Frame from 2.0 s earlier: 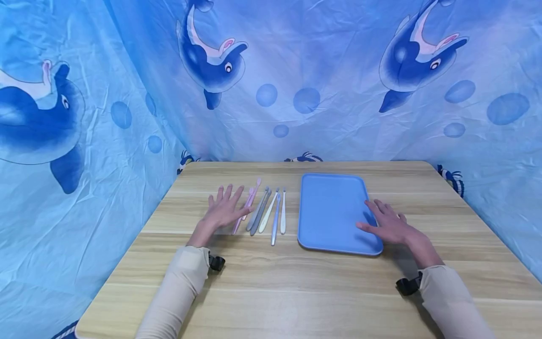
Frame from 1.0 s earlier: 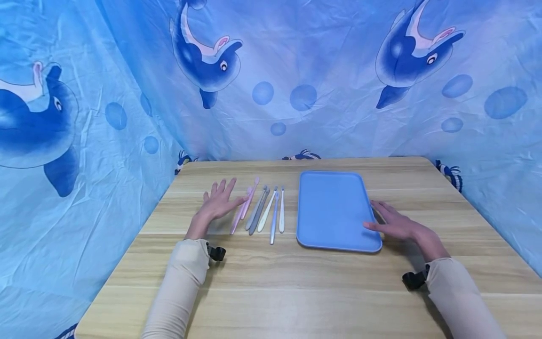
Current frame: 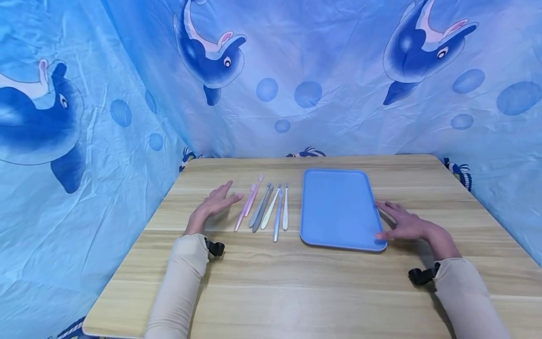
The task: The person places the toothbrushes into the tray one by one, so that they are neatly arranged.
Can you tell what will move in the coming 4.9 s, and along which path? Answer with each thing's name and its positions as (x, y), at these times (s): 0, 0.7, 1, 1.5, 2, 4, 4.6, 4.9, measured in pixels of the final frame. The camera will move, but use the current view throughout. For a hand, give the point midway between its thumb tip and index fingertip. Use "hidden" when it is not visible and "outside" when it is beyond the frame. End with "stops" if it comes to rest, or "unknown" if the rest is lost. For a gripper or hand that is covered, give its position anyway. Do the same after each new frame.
left hand: (229, 188) (231, 195) (232, 197) (233, 198) (236, 200) (240, 206) stops

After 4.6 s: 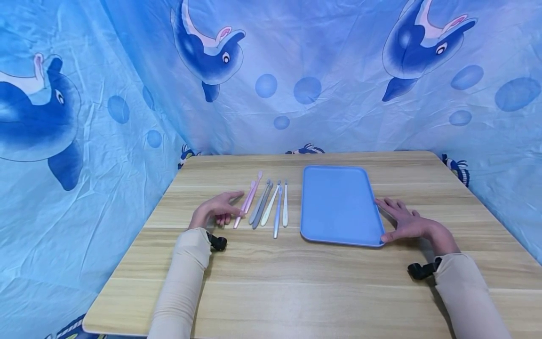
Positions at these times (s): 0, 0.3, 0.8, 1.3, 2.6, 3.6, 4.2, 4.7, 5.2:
light pink toothbrush: (244, 205) (242, 204) (241, 203) (240, 203) (240, 202) (241, 195) (250, 187) (260, 184) (273, 184)
left hand: (239, 205) (238, 204) (238, 203) (238, 204) (238, 204) (237, 196) (246, 188) (257, 186) (270, 186)

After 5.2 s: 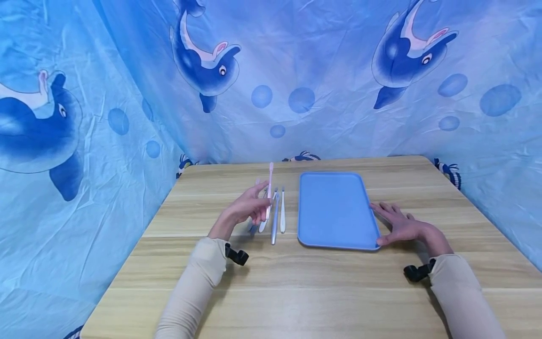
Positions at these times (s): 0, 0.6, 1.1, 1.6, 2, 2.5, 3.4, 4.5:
light pink toothbrush: (269, 190) (281, 190) (292, 189) (306, 189) (315, 189) (324, 189) (338, 191) (348, 193)
left hand: (267, 192) (279, 191) (290, 191) (305, 190) (313, 190) (323, 189) (339, 191) (348, 194)

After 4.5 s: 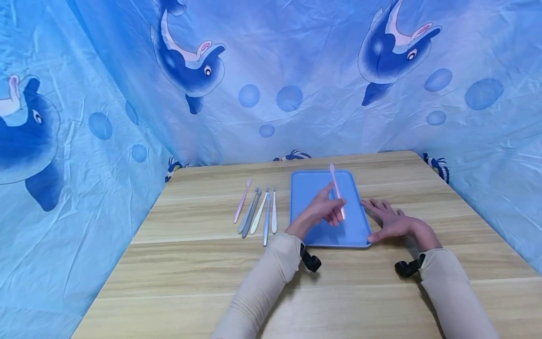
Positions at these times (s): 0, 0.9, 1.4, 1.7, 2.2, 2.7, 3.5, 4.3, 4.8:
light pink toothbrush: (338, 191) (349, 199) (353, 204) (355, 205) (357, 207) stops
left hand: (338, 192) (348, 201) (353, 205) (356, 206) (359, 210) (361, 212) (361, 214) (361, 216) (353, 208)

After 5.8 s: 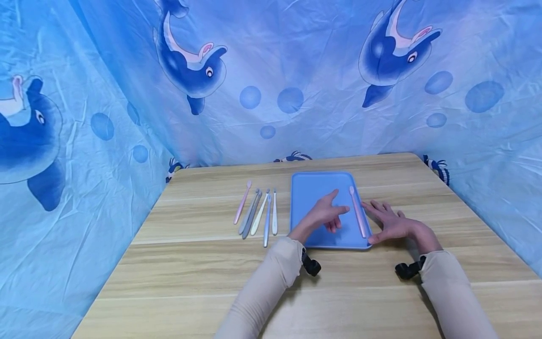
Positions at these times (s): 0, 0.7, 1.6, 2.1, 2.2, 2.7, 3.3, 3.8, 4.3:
left hand: (341, 199) (330, 194) (316, 191) (308, 189) (306, 188) (300, 188) (290, 186) (282, 186) (271, 185)

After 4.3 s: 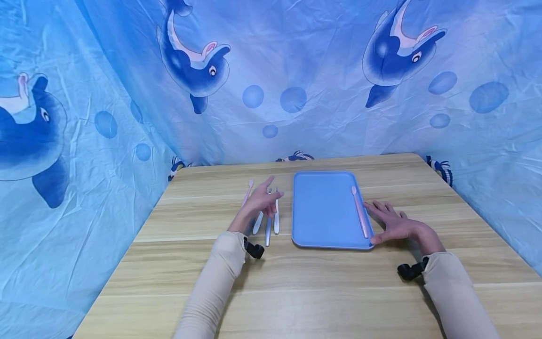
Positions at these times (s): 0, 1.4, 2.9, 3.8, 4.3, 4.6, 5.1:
left hand: (274, 184) (242, 185) (236, 197) (239, 203) stops

